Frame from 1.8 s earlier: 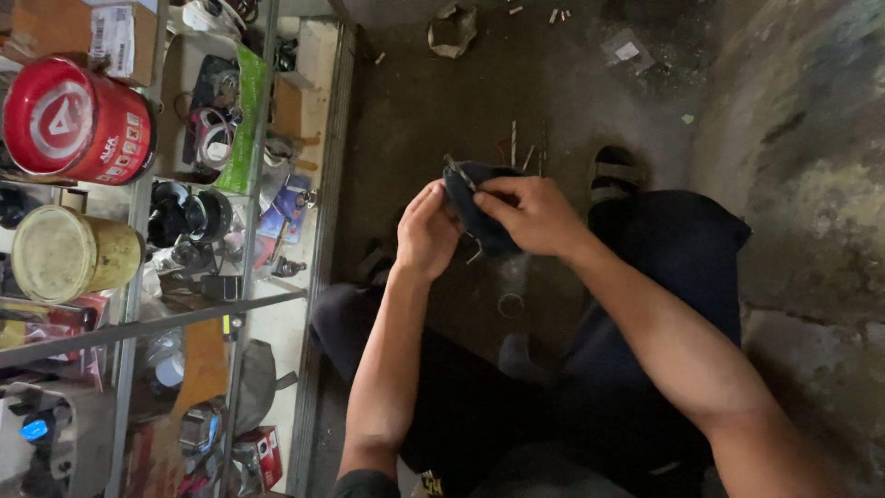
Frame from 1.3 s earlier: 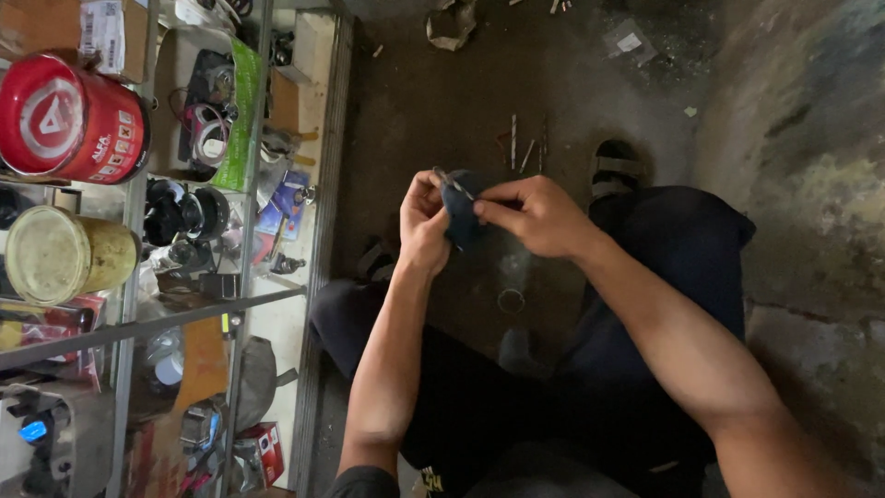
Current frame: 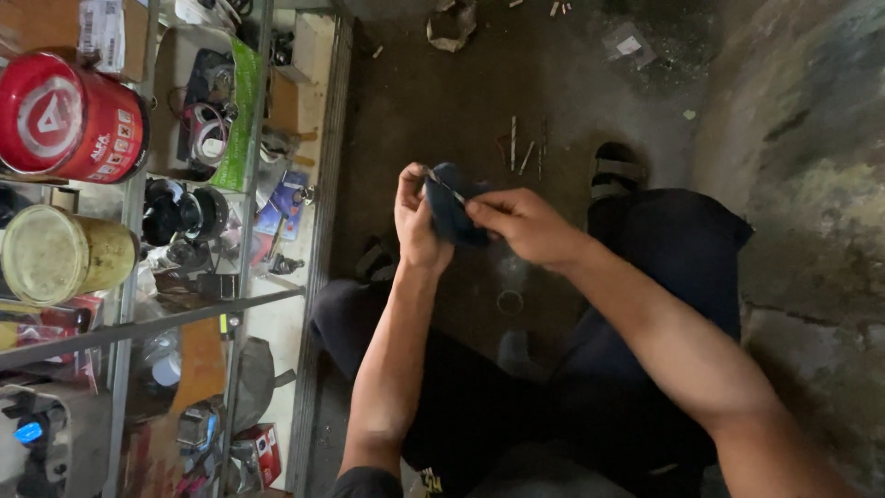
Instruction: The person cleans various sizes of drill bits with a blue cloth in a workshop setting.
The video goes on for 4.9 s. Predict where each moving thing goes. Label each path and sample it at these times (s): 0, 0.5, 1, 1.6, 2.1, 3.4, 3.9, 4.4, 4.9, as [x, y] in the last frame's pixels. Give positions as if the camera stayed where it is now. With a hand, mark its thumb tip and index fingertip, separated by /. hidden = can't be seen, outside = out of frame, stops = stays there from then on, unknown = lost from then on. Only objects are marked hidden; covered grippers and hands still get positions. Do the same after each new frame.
blue cloth: [452, 208] [445, 203] [445, 206] [448, 191] [441, 191] [447, 189] [434, 198] [465, 223] [455, 198]
silver twist drill bit: [455, 195] [451, 198] [450, 198] [458, 198] [449, 205] [453, 209] [450, 200] [459, 174] [465, 167]
left hand: [436, 186]/[423, 170] [422, 182]/[410, 172] [419, 189]/[415, 173] [434, 179]/[441, 163] [423, 174]/[438, 171] [425, 174]/[439, 170] [410, 173]/[428, 178] [439, 182]/[453, 162] [434, 184]/[452, 182]
right hand: [470, 208]/[459, 217] [457, 222]/[467, 214] [460, 215]/[456, 215] [464, 213]/[474, 202] [453, 224]/[463, 212] [453, 224]/[464, 214] [458, 222]/[463, 210] [467, 204]/[468, 202] [469, 201]/[479, 190]

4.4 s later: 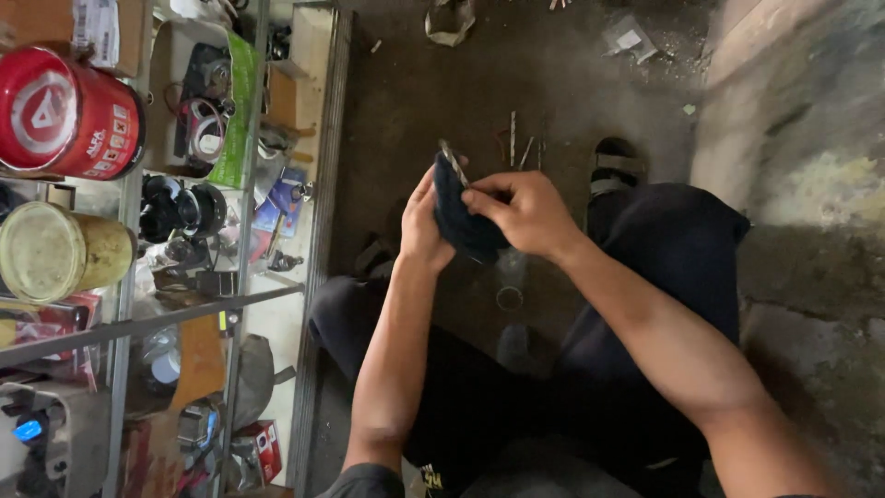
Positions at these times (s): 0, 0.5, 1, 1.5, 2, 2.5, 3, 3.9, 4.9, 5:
blue cloth: [463, 219] [454, 193] [473, 205] [483, 226] [485, 215] [479, 216] [488, 201] [476, 188] [484, 212] [492, 214]
silver twist drill bit: [458, 169] [463, 161] [451, 177] [500, 159] [489, 164] [497, 162] [497, 174] [497, 159] [485, 148] [488, 145]
left hand: [437, 177]/[452, 156] [432, 179]/[451, 177] [454, 182]/[468, 176] [478, 192]/[488, 188] [473, 181]/[481, 197] [453, 175]/[467, 189] [453, 178]/[486, 178] [443, 186]/[464, 181] [453, 182]/[464, 177] [468, 189]/[472, 183]
right hand: [465, 198]/[466, 197] [467, 196]/[477, 185] [472, 210]/[479, 194] [504, 147]/[499, 148] [484, 171]/[488, 168] [502, 148]/[505, 164] [503, 159]/[505, 163] [518, 139]/[513, 146] [491, 177]/[484, 161] [484, 174]/[482, 161]

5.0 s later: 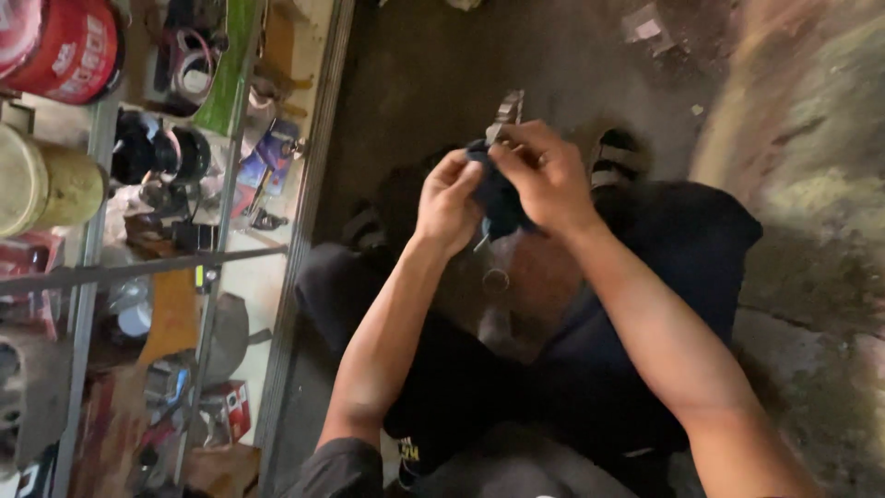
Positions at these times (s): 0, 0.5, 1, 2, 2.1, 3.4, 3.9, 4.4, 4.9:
blue cloth: [496, 194] [470, 157] [461, 174] [455, 171] [462, 181] [488, 205] [506, 244] [484, 217] [484, 243]
silver twist drill bit: [503, 119] [484, 148] [478, 163] [471, 165] [475, 166] [487, 199] [479, 222] [477, 205] [479, 211]
left hand: [475, 164]/[480, 159] [437, 147]/[459, 137] [446, 157]/[444, 136] [443, 145]/[455, 141] [455, 151]/[460, 137] [484, 181]/[500, 181] [486, 188]/[512, 189] [477, 192]/[486, 195] [478, 193]/[488, 198]
right hand: [496, 149]/[495, 136] [500, 155]/[500, 145] [487, 175]/[487, 165] [482, 178]/[471, 184] [485, 179]/[477, 183] [491, 192]/[489, 165] [490, 205]/[483, 182] [484, 209]/[482, 189] [485, 211]/[476, 187]

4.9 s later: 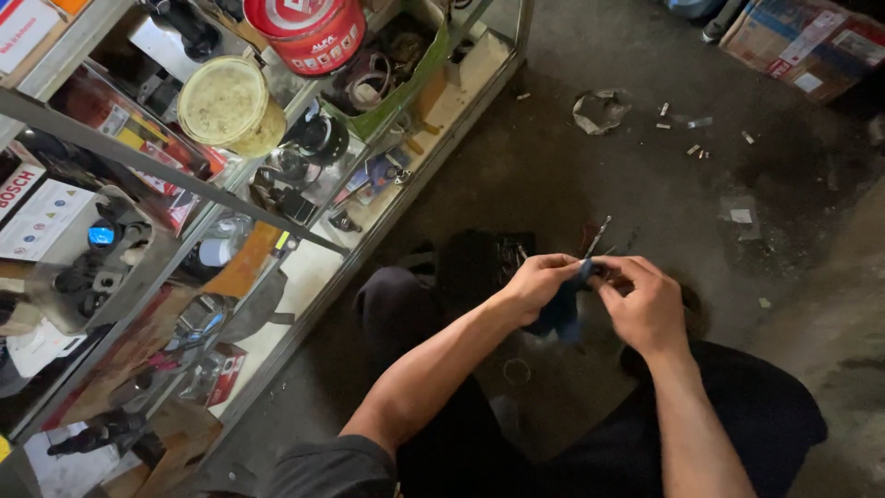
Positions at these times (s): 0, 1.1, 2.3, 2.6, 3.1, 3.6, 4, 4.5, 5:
blue cloth: [564, 307] [557, 268] [559, 277] [561, 247] [557, 268] [556, 248] [554, 251] [564, 252] [591, 301]
silver twist drill bit: [589, 277] [580, 272] [592, 244] [594, 251] [591, 240] [586, 242] [583, 246] [580, 236] [614, 266]
left hand: [579, 263]/[586, 271] [562, 243]/[576, 250] [555, 235]/[558, 231] [564, 237]/[563, 222] [539, 219]/[556, 223] [543, 225]/[562, 224] [535, 217]/[550, 219] [557, 236]/[567, 238] [591, 276]/[596, 279]
right hand: [594, 279]/[597, 256] [588, 257]/[591, 249] [608, 253]/[609, 247] [590, 255]/[592, 253] [604, 252]/[604, 246] [601, 256]/[596, 247] [597, 259]/[592, 250] [587, 254]/[589, 253] [621, 250]/[610, 247]

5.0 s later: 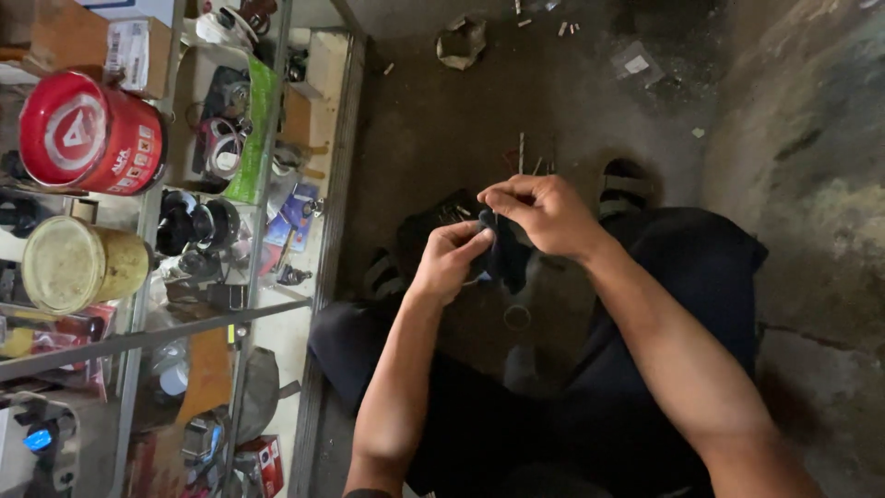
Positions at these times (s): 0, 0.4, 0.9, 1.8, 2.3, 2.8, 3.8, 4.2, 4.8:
blue cloth: [505, 252] [499, 248] [505, 253] [513, 259] [506, 259] [512, 245] [468, 222] [467, 236] [459, 227]
silver twist drill bit: [495, 216] [500, 220] [499, 218] [500, 233] [500, 223] [500, 214] [485, 211] [475, 214] [473, 218]
left hand: [490, 230]/[499, 228] [492, 247]/[503, 237] [485, 237]/[500, 234] [492, 245]/[507, 247] [499, 247]/[508, 246] [499, 241]/[508, 232] [461, 219]/[460, 211] [444, 219]/[448, 209] [441, 218]/[444, 206]
right hand: [489, 199]/[484, 199] [493, 200]/[490, 201] [496, 197]/[492, 196] [495, 208]/[489, 213] [494, 206]/[496, 205] [500, 196]/[498, 192] [491, 209]/[486, 217] [483, 219]/[479, 211] [485, 223]/[483, 216]

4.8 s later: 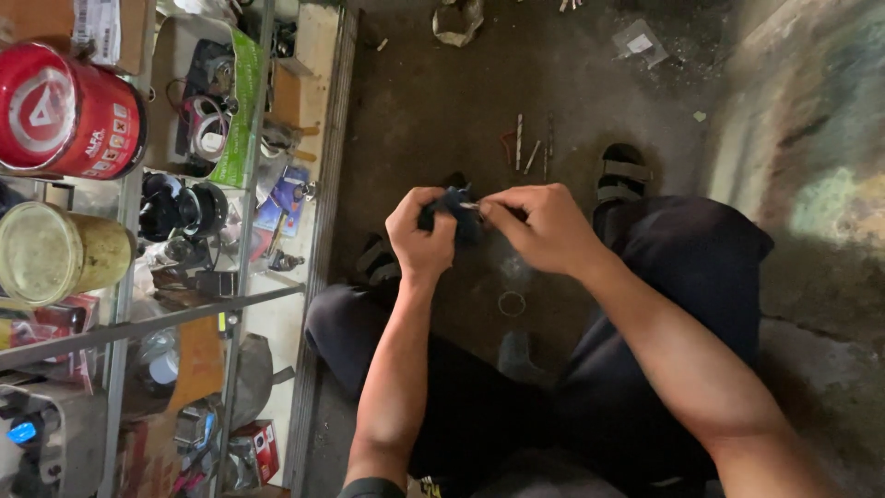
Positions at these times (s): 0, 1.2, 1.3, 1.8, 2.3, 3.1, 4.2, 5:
blue cloth: [458, 214] [447, 213] [440, 213] [405, 198] [321, 241] [273, 260] [302, 259] [391, 239]
silver twist drill bit: [472, 205] [459, 214] [455, 220] [479, 177] [565, 190] [553, 198] [561, 181] [561, 181]
long twist drill bit: hidden hidden hidden hidden hidden hidden [470, 220] [472, 120]
left hand: [438, 205]/[442, 192] [417, 204]/[422, 187] [409, 197]/[413, 181] [371, 186]/[376, 165] [290, 279]/[303, 240] [223, 312]/[259, 258] [257, 306]/[273, 258] [335, 248]/[352, 213]
right hand: [484, 211]/[482, 203] [468, 228]/[471, 218] [470, 233]/[473, 219] [496, 203]/[493, 198] [549, 195]/[545, 198] [538, 198]/[547, 205] [472, 233]/[478, 234] [505, 157]/[502, 148]

